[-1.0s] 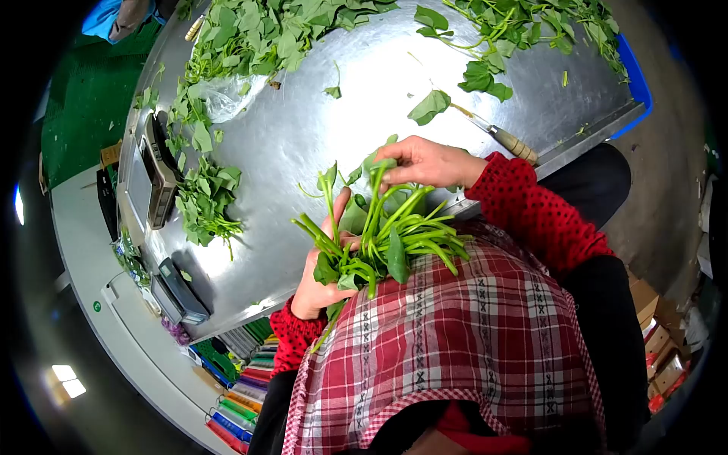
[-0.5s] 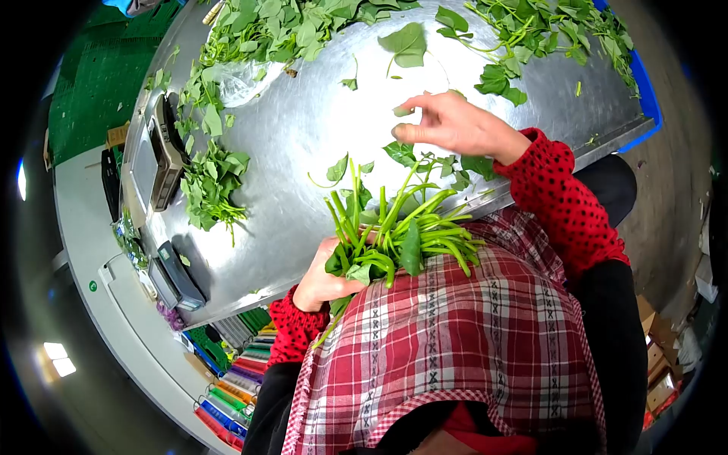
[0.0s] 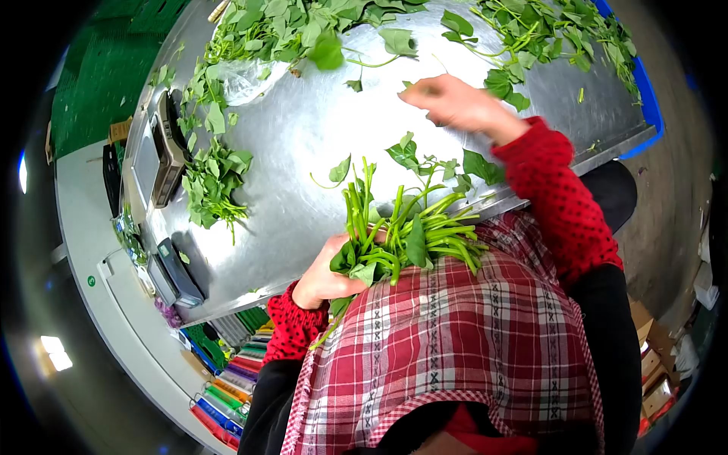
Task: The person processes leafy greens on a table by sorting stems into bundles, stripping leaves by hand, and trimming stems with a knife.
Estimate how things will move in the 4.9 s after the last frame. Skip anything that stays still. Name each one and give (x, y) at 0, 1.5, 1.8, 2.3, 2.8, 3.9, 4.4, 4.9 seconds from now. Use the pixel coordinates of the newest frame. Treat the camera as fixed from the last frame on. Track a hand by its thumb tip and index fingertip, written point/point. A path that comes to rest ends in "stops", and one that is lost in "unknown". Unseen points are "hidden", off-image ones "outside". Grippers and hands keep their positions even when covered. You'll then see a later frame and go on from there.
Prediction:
bunch of leafy green stems: (396, 237) (368, 228) (366, 229) (362, 230) (364, 230) (369, 234) (364, 218) (356, 234)
dark green leaf with long stem: (326, 51) (362, 71) stops
heart-shaped leaf with thin stalk: (449, 108) (449, 108) (449, 108) (449, 108) (449, 108) (447, 105) (430, 63) (430, 63)
right hand: (401, 102)/(411, 113) (375, 178)/(373, 178) (411, 161)/(398, 132) (382, 232)/(389, 216) (439, 179)/(444, 186) (468, 92)/(462, 105) (383, 183)/(360, 145) (373, 195)/(364, 178)

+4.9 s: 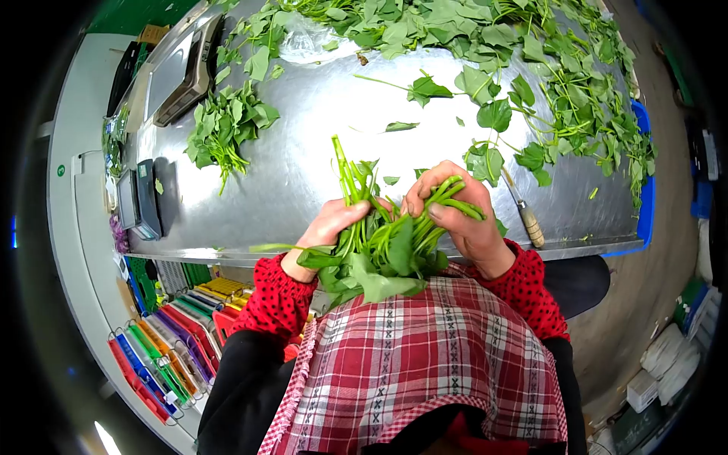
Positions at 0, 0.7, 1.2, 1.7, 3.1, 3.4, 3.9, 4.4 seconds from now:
bunch of leafy green stems: (387, 237) (401, 225) (464, 176) (542, 149) (491, 220) (498, 216) (493, 142) (442, 179)
left hand: (363, 202)/(386, 204) (398, 245)/(396, 184) (393, 225)/(393, 218) (375, 248)/(355, 194) (457, 192)/(450, 188) (445, 187)/(437, 183) (442, 215)/(440, 200) (420, 191)/(450, 202)
right hand: (429, 210)/(425, 191) (401, 179)/(402, 172) (505, 110)/(505, 93) (603, 84)/(593, 61) (478, 174)/(483, 165) (495, 178)/(495, 159) (479, 193)/(469, 174) (427, 267)/(417, 238)

